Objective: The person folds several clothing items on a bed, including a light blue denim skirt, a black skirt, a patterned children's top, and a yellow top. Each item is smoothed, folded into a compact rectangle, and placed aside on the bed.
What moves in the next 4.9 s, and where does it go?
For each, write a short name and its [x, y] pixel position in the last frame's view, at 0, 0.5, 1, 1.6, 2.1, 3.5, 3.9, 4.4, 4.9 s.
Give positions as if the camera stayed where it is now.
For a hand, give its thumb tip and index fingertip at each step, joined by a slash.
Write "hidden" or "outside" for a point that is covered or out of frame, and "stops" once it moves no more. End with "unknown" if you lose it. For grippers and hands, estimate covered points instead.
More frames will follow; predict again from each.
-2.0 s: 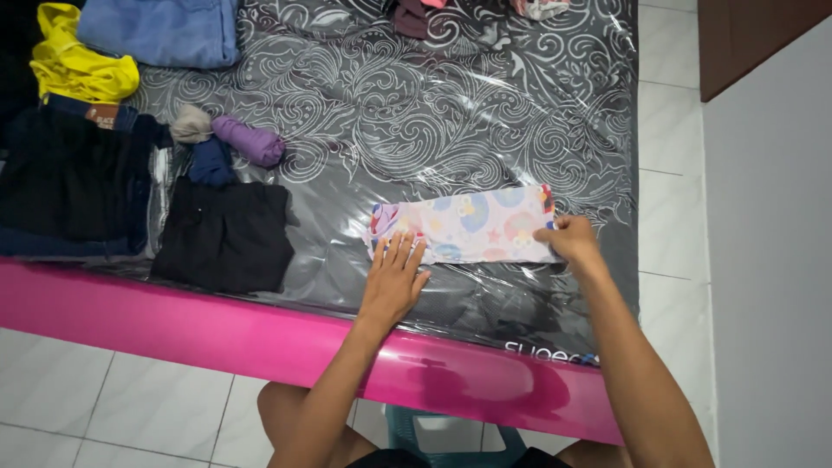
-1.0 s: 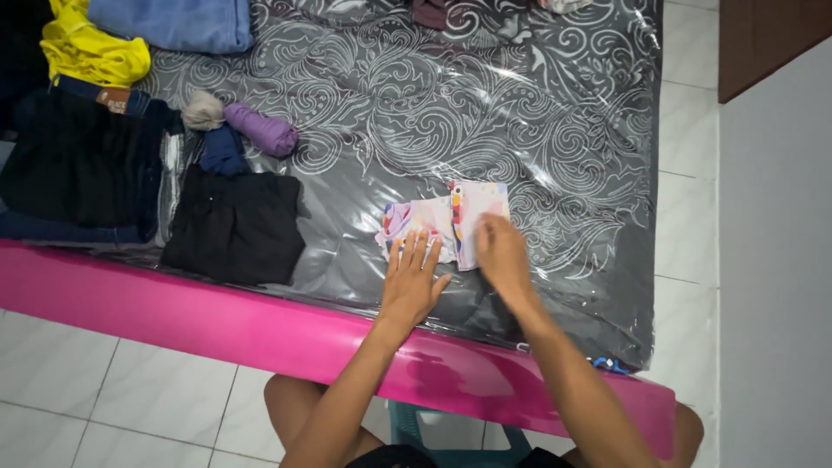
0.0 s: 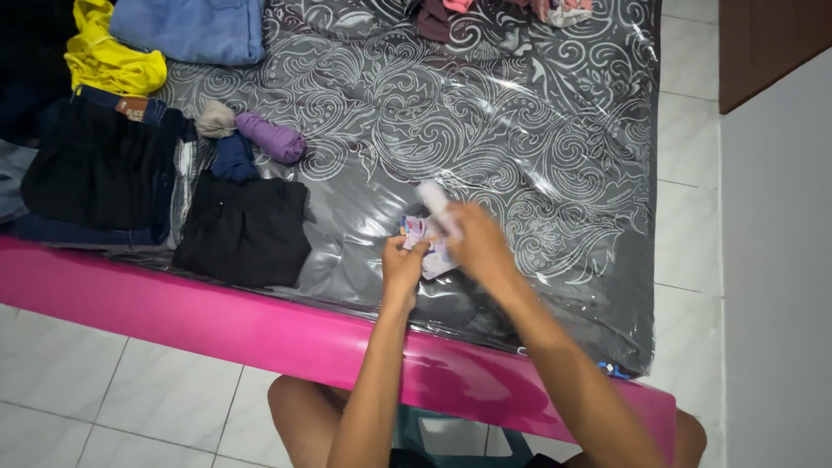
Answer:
pink patterned children's top: [432, 231] [416, 241] [466, 246] [464, 248] [463, 252] [464, 259] [464, 259] [464, 253] [445, 253]
left hand: [432, 240]/[418, 236] [417, 234]/[385, 243] [459, 263]/[456, 244] [446, 260]/[400, 230] [428, 236]/[434, 244] [426, 263]/[422, 256] [430, 266]/[427, 264] [456, 254]/[416, 245] [440, 232]/[432, 235]
right hand: [454, 236]/[447, 209] [446, 278]/[429, 241] [489, 224]/[489, 198] [466, 245]/[503, 220] [490, 241]/[495, 209] [469, 241]/[476, 235] [475, 242]/[477, 232] [471, 240]/[503, 236] [464, 222]/[466, 219]

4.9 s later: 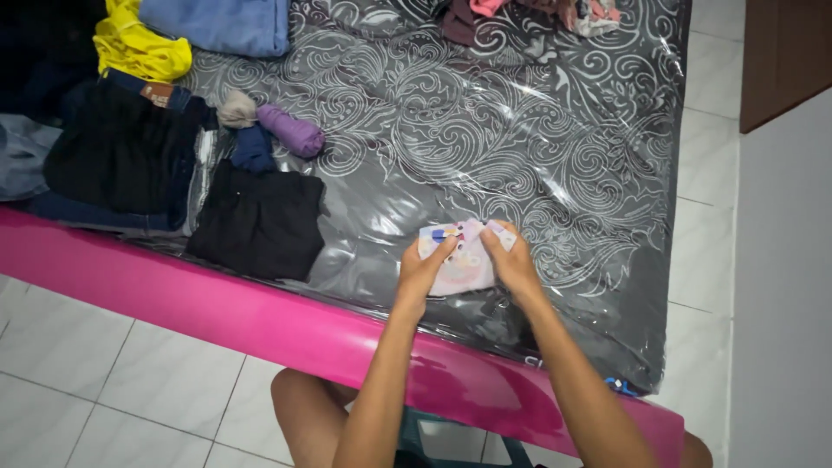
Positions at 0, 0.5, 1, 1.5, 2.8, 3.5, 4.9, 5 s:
pink patterned children's top: [465, 257] [456, 253] [425, 244] [368, 135] [294, 89] stops
pale yellow tank top: hidden outside outside outside outside outside [680, 120] [690, 184]
left hand: [462, 236]/[452, 239] [443, 224]/[440, 240] [407, 213]/[404, 228] [287, 177]/[278, 173] [379, 180]/[362, 170] [471, 154]/[457, 134] [544, 167]/[523, 123] [590, 219]/[591, 144]
right hand: [485, 228]/[486, 225] [481, 217]/[484, 234] [438, 234]/[440, 227] [375, 123]/[385, 115] [510, 205]/[516, 207] [538, 180]/[539, 187] [693, 54]/[668, 37] [701, 116]/[666, 103]

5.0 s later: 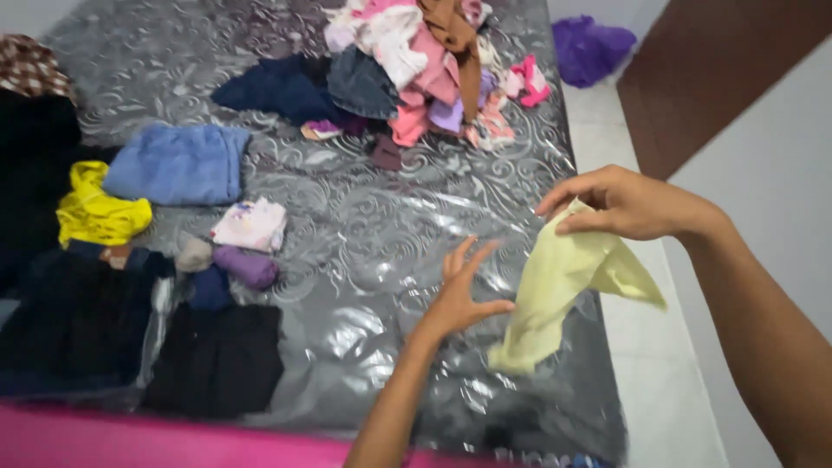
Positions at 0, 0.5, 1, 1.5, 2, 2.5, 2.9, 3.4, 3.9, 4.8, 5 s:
pale yellow tank top: [569, 277] [564, 345] [493, 302] [521, 322] [529, 302] [517, 313] [561, 327] [589, 321] [502, 330] [478, 332] [464, 285]
left hand: [514, 309]/[501, 246] [488, 371]/[490, 366] [396, 287]/[389, 298] [431, 338]/[450, 301] [414, 352]/[420, 274] [434, 326]/[412, 284] [478, 331]/[458, 287] [523, 331]/[521, 315] [432, 294]/[434, 298] [392, 287]/[373, 307] [381, 254]/[380, 263]
right hand: [558, 228]/[536, 218] [641, 264]/[640, 260] [620, 226]/[624, 227] [625, 225]/[634, 227] [646, 222]/[651, 216] [632, 232]/[638, 215] [647, 243]/[655, 228] [665, 251]/[676, 236] [641, 272]/[648, 241] [581, 281]/[584, 292] [560, 248]/[561, 251]

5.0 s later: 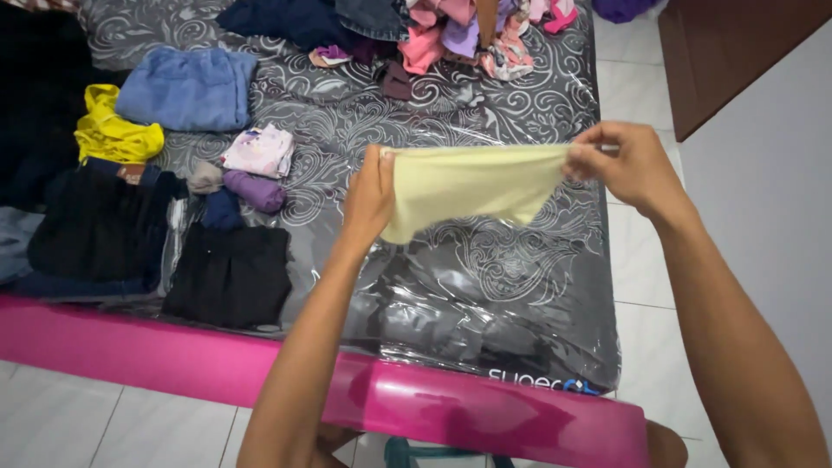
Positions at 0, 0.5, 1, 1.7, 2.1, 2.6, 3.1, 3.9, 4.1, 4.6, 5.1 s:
pale yellow tank top: [468, 185] [453, 244] [461, 296] [459, 293] [461, 285] [466, 279] [450, 247] [510, 259] [527, 248] [516, 226] [485, 194]
left hand: [387, 155]/[387, 168] [412, 299]/[420, 289] [405, 267]/[392, 240] [404, 264]/[408, 245] [411, 255]/[416, 246] [413, 247]/[408, 239] [404, 216]/[402, 207] [456, 269]/[448, 255] [499, 267]/[497, 233] [452, 227]/[453, 220] [389, 170]/[386, 175]
right hand: [568, 149]/[570, 153] [559, 277]/[555, 266] [512, 234]/[510, 230] [514, 244]/[510, 239] [525, 246]/[518, 243] [546, 246]/[550, 237] [533, 230]/[527, 226] [534, 238]/[540, 235] [537, 214]/[531, 214] [585, 160]/[569, 151] [602, 146]/[600, 140]

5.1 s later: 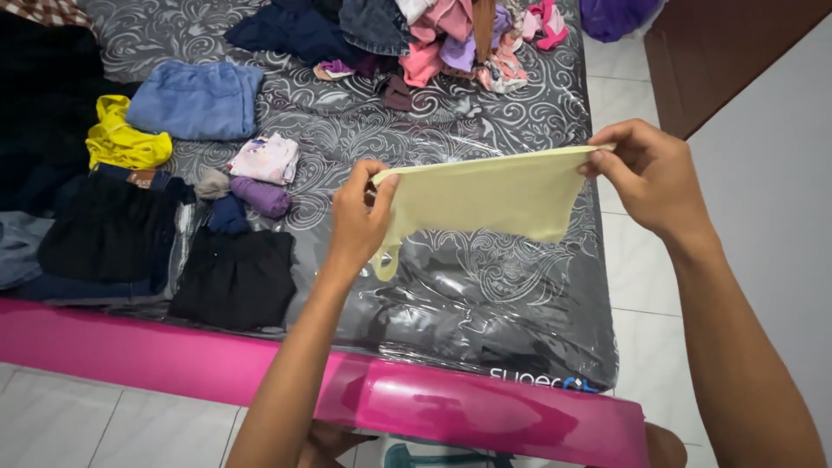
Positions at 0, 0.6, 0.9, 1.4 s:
pale yellow tank top: [484, 198] [501, 241] [481, 214] [487, 183]
left hand: [392, 176]/[389, 181] [393, 207]/[387, 209] [401, 167]/[397, 167] [398, 159]/[401, 154]
right hand: [593, 153]/[591, 147] [621, 184]/[623, 178] [561, 148]/[562, 151] [594, 164]/[597, 159]

